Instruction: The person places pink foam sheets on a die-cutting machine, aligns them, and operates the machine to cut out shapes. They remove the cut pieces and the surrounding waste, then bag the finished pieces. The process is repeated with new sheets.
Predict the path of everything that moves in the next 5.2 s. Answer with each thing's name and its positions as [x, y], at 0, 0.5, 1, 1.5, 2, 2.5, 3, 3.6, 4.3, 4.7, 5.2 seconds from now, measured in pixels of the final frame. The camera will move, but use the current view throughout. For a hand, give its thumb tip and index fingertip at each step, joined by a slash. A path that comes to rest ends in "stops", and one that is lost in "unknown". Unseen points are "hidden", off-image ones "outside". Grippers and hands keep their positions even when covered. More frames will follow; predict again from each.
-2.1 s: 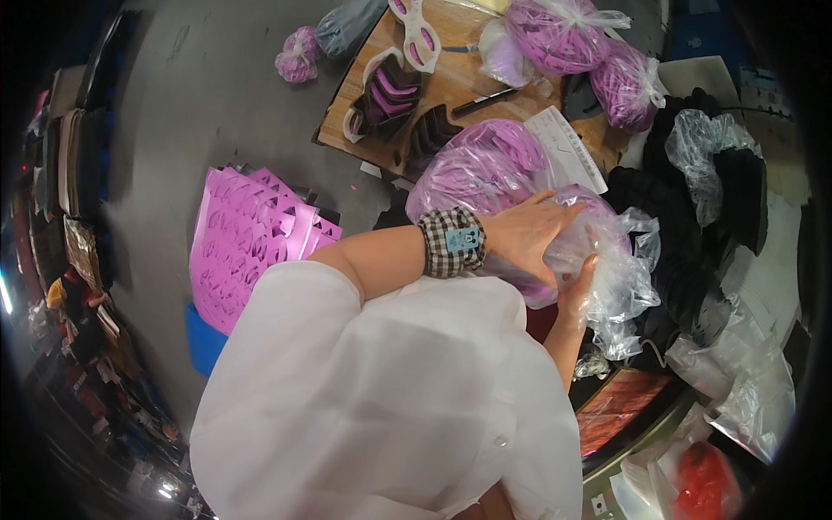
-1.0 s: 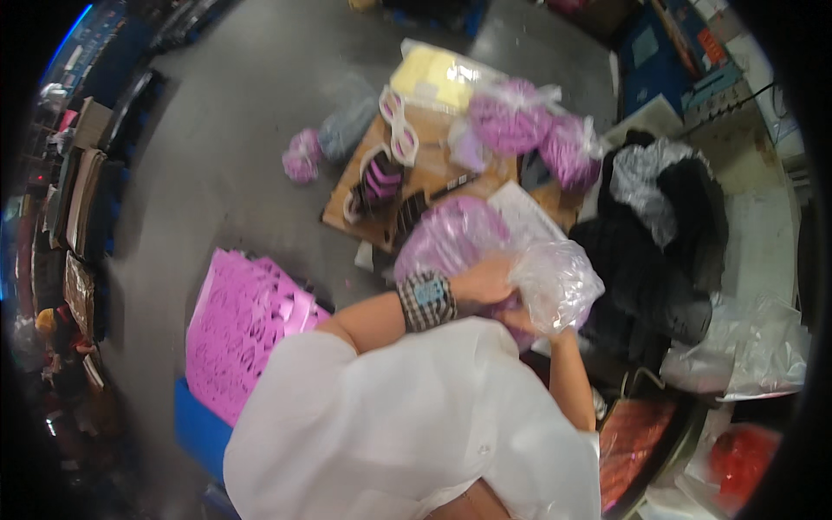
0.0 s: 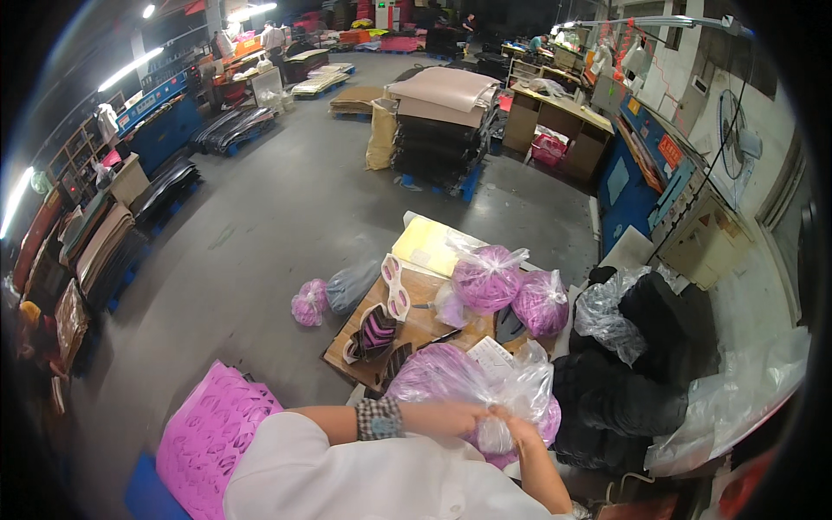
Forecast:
large clear bags of pink pieces, tied together: [474, 396] [473, 395] [483, 404] [480, 409] [472, 392] [475, 397] [475, 398] [466, 399] [470, 404] [472, 416] [339, 423]
left hand: [465, 439]/[488, 425] [481, 414]/[487, 401] [488, 395]/[495, 380] [481, 364]/[480, 356] [482, 438]/[484, 432] [474, 417]/[465, 405] [475, 404]/[480, 394] [484, 403]/[487, 390] [482, 411]/[490, 397] [481, 413]/[490, 401] [302, 420]/[297, 396]
right hand: [491, 410]/[488, 406] [481, 409]/[493, 391] [466, 424]/[472, 409] [484, 437]/[491, 421] [465, 429]/[475, 413] [486, 404]/[487, 404] [478, 412]/[488, 389] [486, 420]/[493, 397] [479, 478]/[497, 470] [476, 519]/[484, 516] [491, 467]/[494, 461]

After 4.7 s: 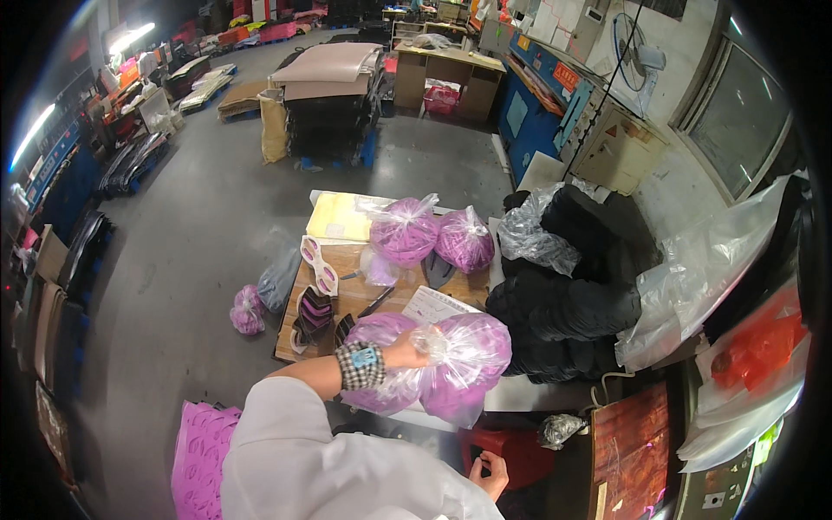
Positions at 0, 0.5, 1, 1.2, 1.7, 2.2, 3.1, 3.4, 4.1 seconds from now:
large clear bags of pink pieces, tied together: [432, 364] [307, 408] [225, 413] [226, 395] [243, 338] [260, 336] hidden hidden hidden
left hand: [439, 358]/[444, 345] [275, 421]/[262, 399] [219, 426]/[217, 420] [230, 413]/[229, 413] [244, 357]/[242, 353] [287, 426]/[294, 422] outside outside outside
right hand: [479, 461]/[484, 455] [470, 407]/[471, 400] [386, 391]/[387, 386] [364, 408]/[366, 402] [381, 444]/[386, 437] [373, 502]/[379, 495] outside outside outside

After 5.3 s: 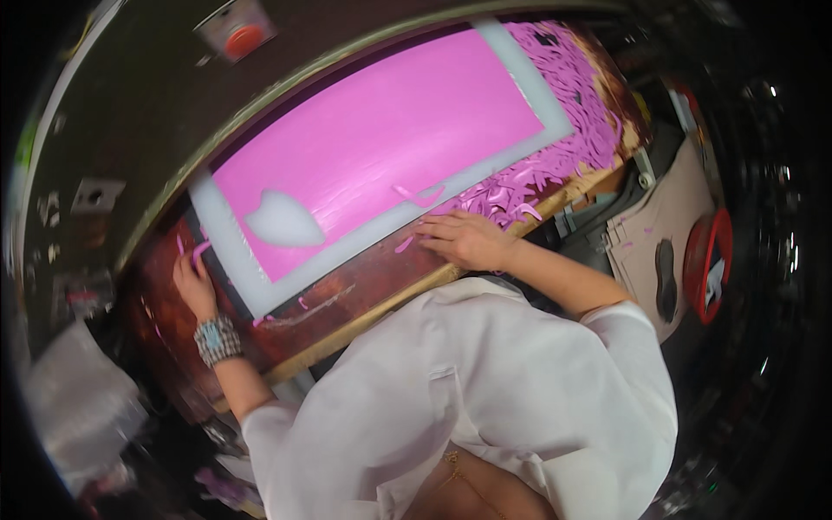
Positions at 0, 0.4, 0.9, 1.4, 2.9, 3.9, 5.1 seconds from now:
pile of pink foam scraps: [566, 143] [566, 124] [551, 146] [547, 129] [546, 129] [538, 85] [544, 107]
left hand: [196, 255]/[188, 249] [216, 293]/[214, 293] [516, 219]/[490, 184] [569, 191]/[561, 144] [578, 72]/[575, 63] [534, 121]/[561, 78] [552, 187]/[564, 182]
right hand: [440, 255]/[425, 244] [512, 221]/[513, 212] [587, 149]/[589, 144] [550, 69]/[549, 58] [593, 150]/[609, 137] [560, 87]/[568, 67] [530, 196]/[529, 198]

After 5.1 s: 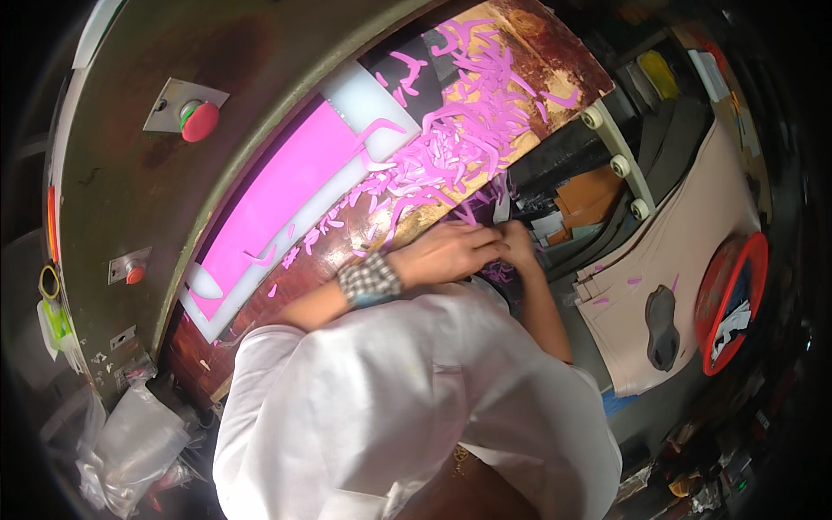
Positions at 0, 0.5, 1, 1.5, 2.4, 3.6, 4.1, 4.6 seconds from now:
pink foam sheet: [276, 195] [276, 195] [276, 195] [276, 195] [276, 195] [244, 191] [309, 115] [172, 226]
pile of pink foam scraps: [455, 143] [451, 150] [464, 140] [478, 232] [406, 286] hidden hidden hidden
left hand: [472, 252]/[489, 241] [419, 209]/[389, 169] [503, 186]/[478, 134] [471, 217]/[469, 190] [321, 279]/[315, 276] [217, 325]/[215, 318] [216, 279]/[165, 269] [194, 368]/[207, 361]
right hand: [487, 232]/[491, 230] [446, 65]/[459, 35] [470, 143]/[471, 115] [509, 209]/[510, 200] [380, 182]/[372, 175] [256, 214]/[264, 229] unknown

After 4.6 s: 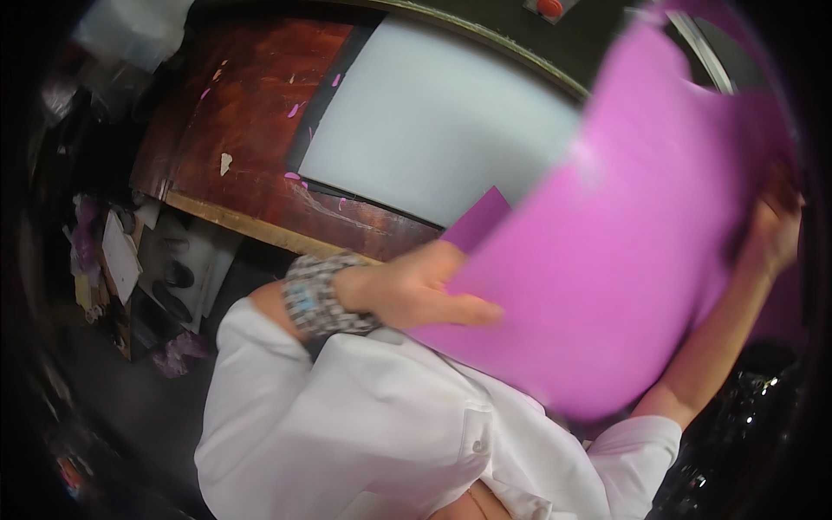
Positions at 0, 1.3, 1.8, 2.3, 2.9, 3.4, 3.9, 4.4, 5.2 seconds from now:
pink foam sheet: [618, 247] [507, 169] [493, 183] [505, 150] [496, 151] [491, 146] [335, 140] stops
left hand: [479, 306]/[480, 308] [361, 121]/[367, 113] [404, 169]/[402, 145] [376, 89]/[355, 82] [332, 105]/[322, 95] [326, 104]/[316, 90] [556, 206]/[576, 200] [691, 296]/[698, 303] [727, 283]/[736, 291]
right hand: [765, 158]/[744, 139] [615, 277]/[618, 270] [581, 268]/[593, 265] [598, 236]/[604, 239] [510, 263]/[530, 246] [528, 291]/[539, 294] [595, 318]/[605, 319] [604, 366]/[608, 382] unknown

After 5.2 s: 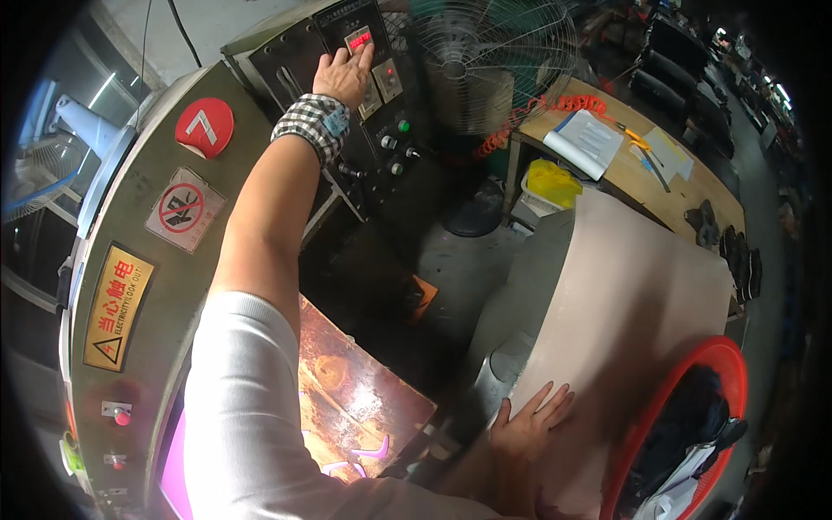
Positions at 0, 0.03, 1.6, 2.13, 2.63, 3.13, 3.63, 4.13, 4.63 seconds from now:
left hand: [359, 76]/[369, 43] [360, 77]/[368, 41] outside outside outside outside outside outside outside

